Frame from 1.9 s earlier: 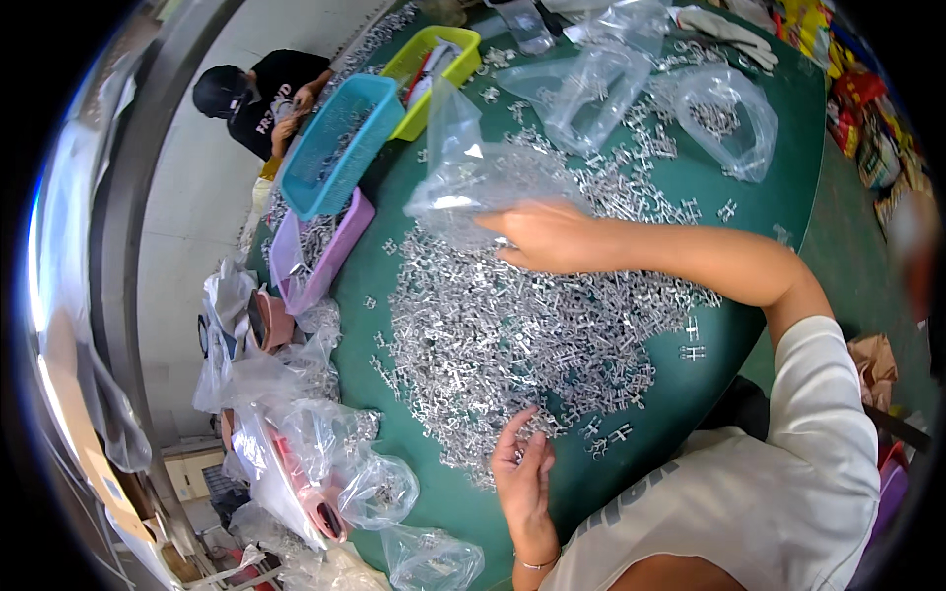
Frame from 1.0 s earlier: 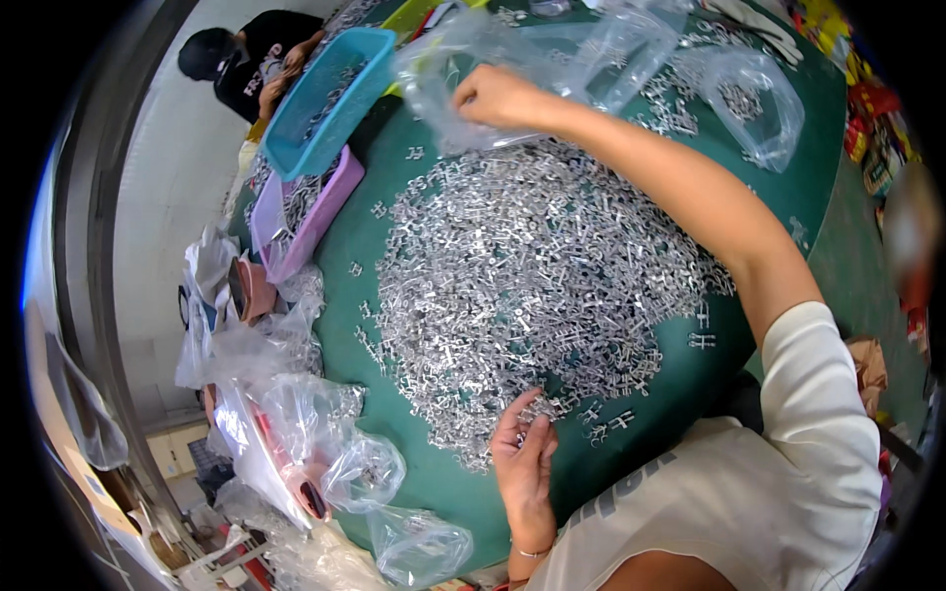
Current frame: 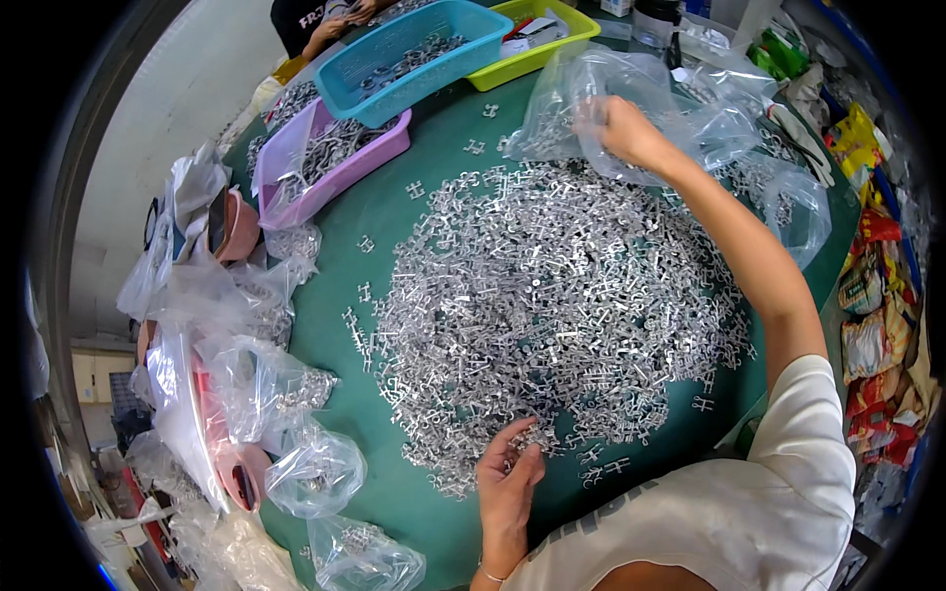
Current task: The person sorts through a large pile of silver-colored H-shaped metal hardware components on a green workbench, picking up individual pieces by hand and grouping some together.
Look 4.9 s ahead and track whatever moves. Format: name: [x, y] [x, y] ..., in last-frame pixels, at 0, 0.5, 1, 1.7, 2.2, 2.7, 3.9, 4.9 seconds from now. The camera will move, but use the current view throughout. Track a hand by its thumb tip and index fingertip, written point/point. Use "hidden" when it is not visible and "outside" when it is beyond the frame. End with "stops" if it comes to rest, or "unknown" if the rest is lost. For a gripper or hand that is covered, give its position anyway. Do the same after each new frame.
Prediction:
bunch of silver H-shaped pieces: [532, 440] [533, 441] [530, 440] [551, 406] [562, 404] [610, 120] hidden hidden
handful of silver H-shaped pieces: [590, 118] [659, 156] [680, 206] [666, 335] [645, 359] [642, 123] hidden hidden
small bunch of silver H-shaped pieces: hidden hidden hidden hidden hidden hidden [594, 436] [499, 477]
left hand: [538, 447]/[531, 421] [532, 446]/[524, 421] [535, 445]/[526, 420] [570, 417]/[556, 379] [579, 414]/[572, 377] [617, 121]/[619, 119] [533, 402]/[604, 362] [513, 488]/[480, 480]
right hand: [575, 128]/[584, 119] [644, 161]/[645, 138] [669, 223]/[653, 181] [631, 367]/[618, 339] [630, 389]/[611, 354] [631, 123]/[635, 104] [654, 410]/[637, 398] [590, 462]/[592, 454]

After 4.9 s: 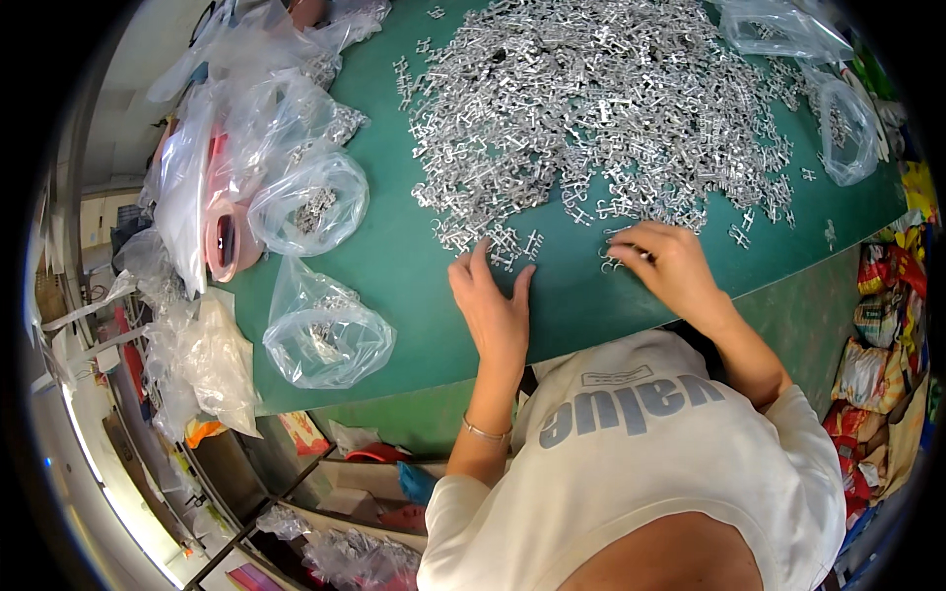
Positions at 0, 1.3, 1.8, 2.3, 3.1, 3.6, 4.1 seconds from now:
few silver H-shaped pieces: hidden hidden hidden [614, 245] [837, 140] [834, 137] hidden
small bunch of silver H-shaped pieces: [510, 248] [489, 295] [489, 301] [492, 301] [540, 277] [548, 278] hidden
left hand: [520, 270]/[488, 244] [469, 298]/[494, 269] [479, 307]/[490, 270] [484, 294]/[484, 268] [534, 253]/[528, 233] [544, 247]/[537, 226] [572, 217]/[564, 192]
right hand: [617, 246]/[620, 242] [557, 200]/[550, 183] [563, 247]/[553, 226] [587, 242]/[584, 232] [853, 148]/[842, 126] [844, 147]/[840, 129] [783, 99]/[798, 72]

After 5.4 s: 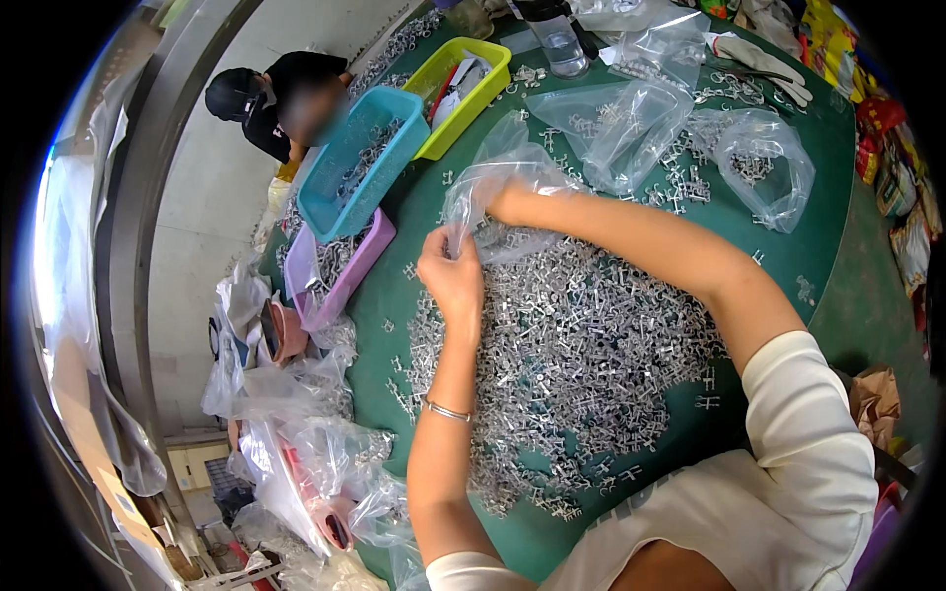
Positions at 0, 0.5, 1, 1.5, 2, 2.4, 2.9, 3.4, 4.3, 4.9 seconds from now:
small bunch of silver H-shaped pieces: hidden [460, 263] [550, 310] [506, 195] hidden hidden hidden hidden hidden hidden
left hand: [465, 229]/[461, 228] [484, 247]/[453, 228] [557, 324]/[532, 265] [513, 216]/[487, 185] [553, 441]/[540, 417] [539, 496]/[516, 493] [582, 491]/[572, 479] [569, 502]/[549, 496] [565, 518]/[541, 511] [563, 525]/[561, 512]
right hand: [486, 208]/[482, 201] [564, 227]/[556, 217] [598, 270]/[592, 257] [542, 204]/[530, 188] [644, 448]/[615, 432] [634, 419]/[617, 415] [623, 442]/[611, 442] [575, 475]/[576, 464] [569, 489]/[567, 503] [579, 457]/[561, 454]

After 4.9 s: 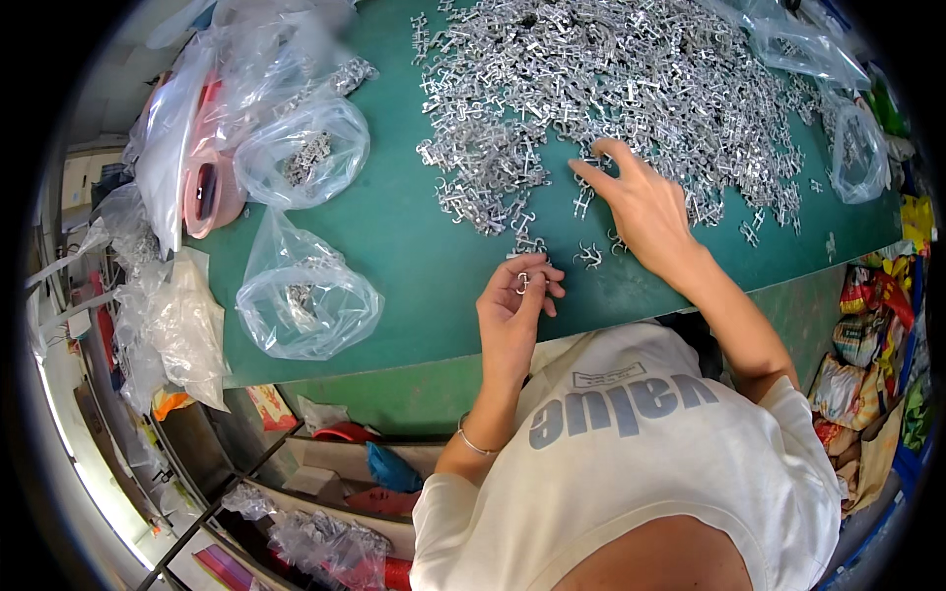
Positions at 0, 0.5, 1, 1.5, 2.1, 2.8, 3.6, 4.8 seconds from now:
cluster of silver H-shaped pieces: [526, 281] [555, 323] [539, 326] [523, 329] [540, 350] [528, 325] [519, 329] [521, 290]
small clump of silver H-shaped pieces: hidden hidden hidden hidden [609, 226] [608, 271] [561, 261] [616, 239]
left hand: [541, 274]/[544, 256] [545, 295]/[572, 293] [528, 292]/[543, 277] [528, 292]/[549, 283] [542, 309]/[562, 297] [549, 297]/[554, 269] [522, 295]/[530, 276] [539, 275]/[533, 262]
right hand: [613, 195]/[598, 177] [577, 267]/[570, 251] [567, 247]/[573, 241] [553, 236]/[557, 230] [567, 225]/[568, 234] [566, 277]/[560, 279] [571, 247]/[560, 267] [614, 227]/[601, 218]

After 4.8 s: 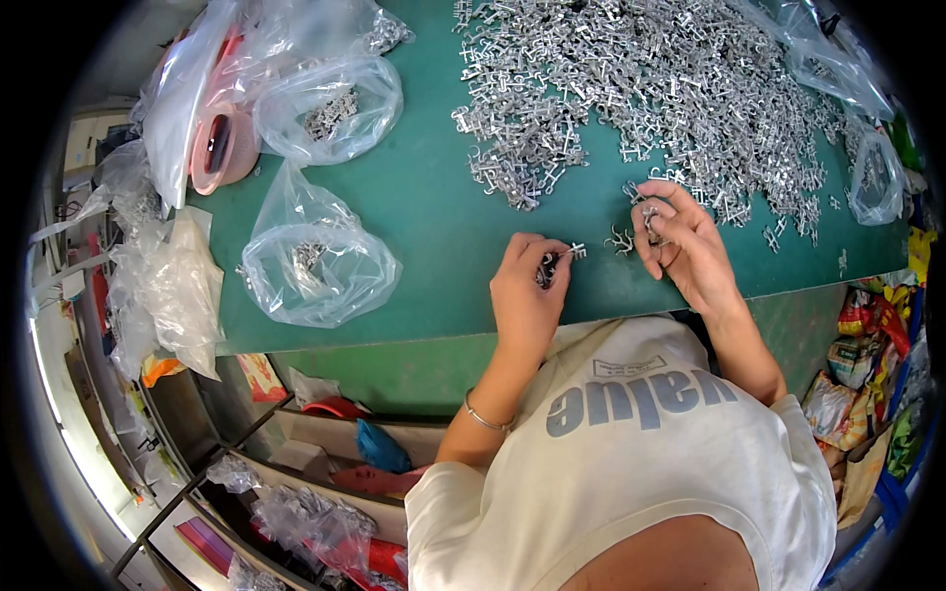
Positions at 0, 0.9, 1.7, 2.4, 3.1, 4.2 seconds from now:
cluster of silver H-shaped pieces: [547, 269] [558, 288] [580, 265] [605, 274] [615, 268] [605, 254]
small clump of silver H-shaped pieces: [652, 226] [630, 236] [654, 233] [836, 115] [756, 187] [688, 220]
left hand: [567, 255]/[562, 242] [583, 264]/[596, 259] [590, 247]/[597, 247] [613, 246]/[623, 242] [598, 223]/[635, 225] [566, 224]/[605, 194]
right hand: [652, 214]/[639, 204] [608, 238]/[607, 242] [627, 236]/[616, 227] [836, 99]/[829, 92] [787, 190]/[744, 150] [687, 222]/[669, 207]

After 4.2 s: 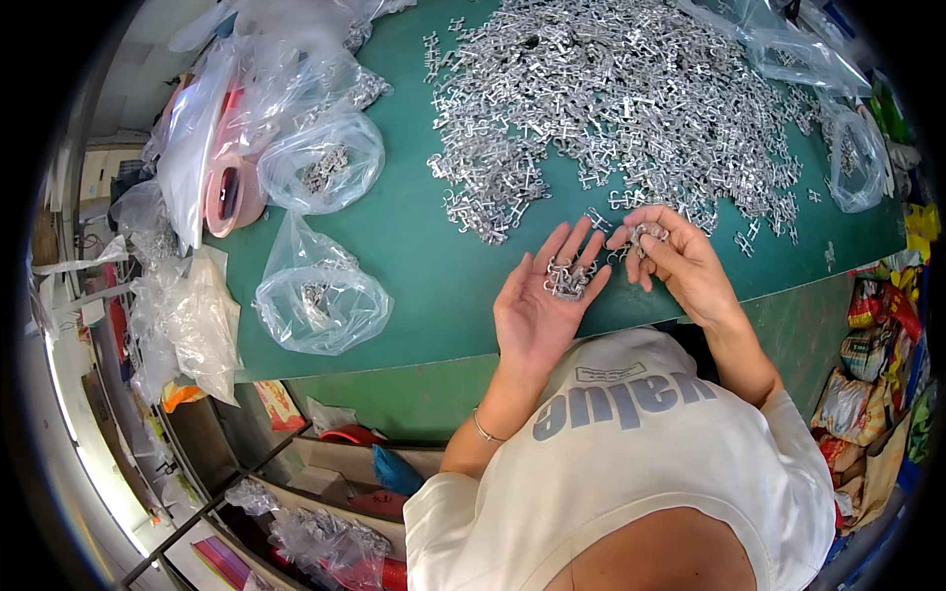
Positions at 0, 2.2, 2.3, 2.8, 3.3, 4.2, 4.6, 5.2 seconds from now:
cluster of silver H-shaped pieces: [568, 278] [584, 245] [584, 244] [572, 251] [573, 255] [593, 248] [676, 248] [801, 206]
small clump of silver H-shaped pieces: [645, 238] [628, 251] [636, 253] [617, 235] [615, 243] [647, 251] [761, 258] [790, 286]
left hand: [528, 255]/[565, 222] [577, 256]/[575, 202] [574, 259]/[572, 204] [562, 269]/[572, 206] [541, 246]/[578, 210] [560, 246]/[589, 219] [671, 234]/[683, 224] [812, 190]/[807, 189]
right hand: [644, 240]/[624, 227] [601, 267]/[594, 235] [603, 258]/[595, 229] [634, 228]/[604, 240] [628, 246]/[604, 247] [625, 253]/[633, 240] [751, 249]/[747, 232] [781, 287]/[793, 261]

